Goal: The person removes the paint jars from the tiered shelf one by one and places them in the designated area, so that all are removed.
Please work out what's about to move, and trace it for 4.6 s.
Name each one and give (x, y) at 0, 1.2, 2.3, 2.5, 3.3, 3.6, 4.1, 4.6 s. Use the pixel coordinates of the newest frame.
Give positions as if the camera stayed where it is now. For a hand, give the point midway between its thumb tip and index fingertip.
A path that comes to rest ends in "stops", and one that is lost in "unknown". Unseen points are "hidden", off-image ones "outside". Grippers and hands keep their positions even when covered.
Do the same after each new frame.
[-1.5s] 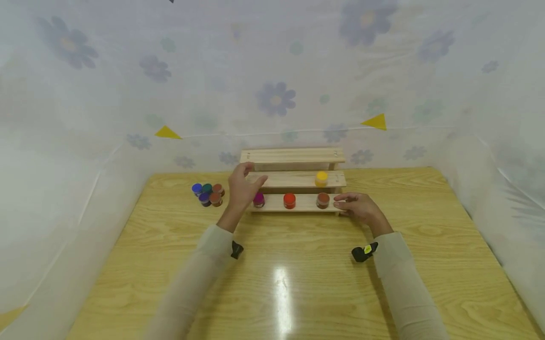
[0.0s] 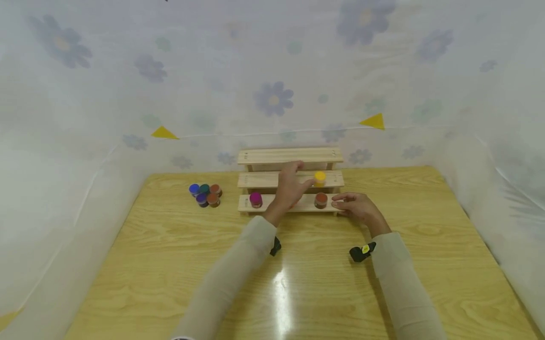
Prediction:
yellow-lidded paint jar: (320, 178) (319, 178) (305, 175) (299, 175) (271, 176) (261, 175) (247, 175) (232, 178)
left hand: (313, 172) (323, 179) (308, 176) (303, 176) (274, 176) (265, 176) (251, 176) (235, 178)

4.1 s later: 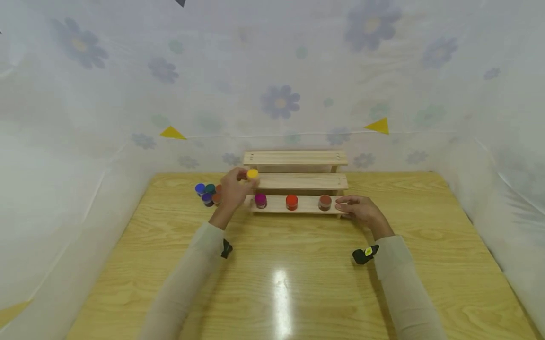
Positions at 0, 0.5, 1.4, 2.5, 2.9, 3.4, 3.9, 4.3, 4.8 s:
yellow-lidded paint jar: (253, 176) (238, 179) (216, 185) (195, 192) (194, 195) stops
left hand: (256, 177) (240, 179) (219, 185) (197, 192) (196, 195) (197, 198) (198, 198) (198, 198) (202, 192)

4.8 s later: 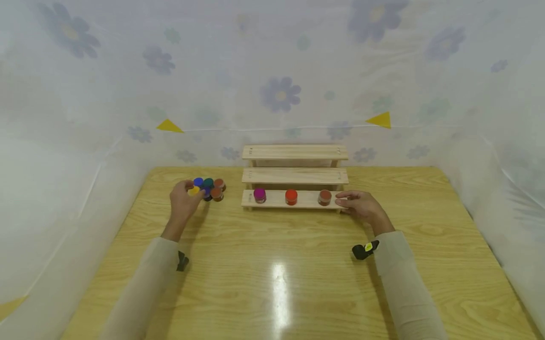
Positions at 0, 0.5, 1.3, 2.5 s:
left hand: (201, 187) (213, 182) (239, 189) (262, 196)

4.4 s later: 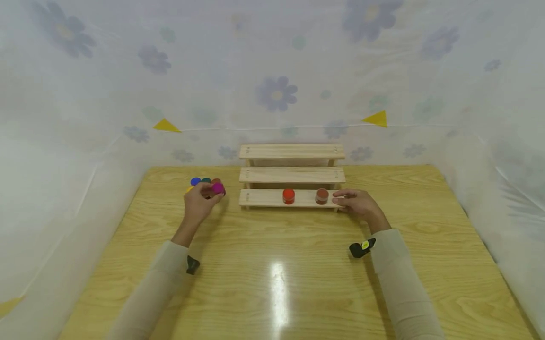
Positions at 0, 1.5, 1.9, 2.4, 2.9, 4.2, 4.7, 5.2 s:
magenta-lidded paint jar: (218, 190) (210, 200) (211, 202) (210, 202) (211, 202) hidden (211, 203) (211, 203)
left hand: (220, 191) (211, 202) (212, 205) (212, 204) (209, 200) (244, 186) (262, 184) (279, 190)

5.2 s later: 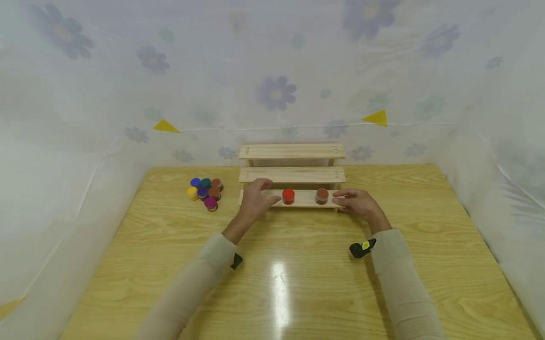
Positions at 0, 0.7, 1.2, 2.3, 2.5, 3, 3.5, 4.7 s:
red-lidded paint jar: (288, 195) (288, 196) (288, 195) (269, 195) (264, 195) (250, 194) (231, 191) (195, 192)
left hand: (279, 190) (291, 196) (291, 197) (273, 194) (268, 195) (253, 193) (234, 192) (197, 192)

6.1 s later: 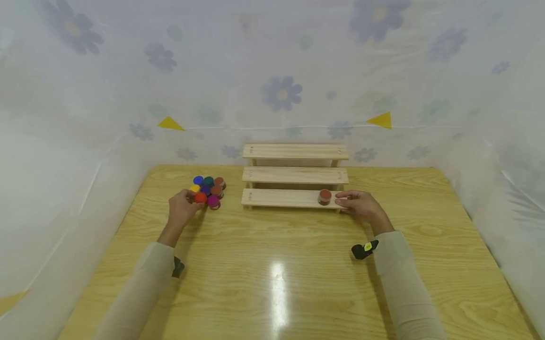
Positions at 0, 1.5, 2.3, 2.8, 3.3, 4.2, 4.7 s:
left hand: (201, 200) (201, 193) (223, 183) (248, 179) (275, 181) (313, 183) (322, 189)

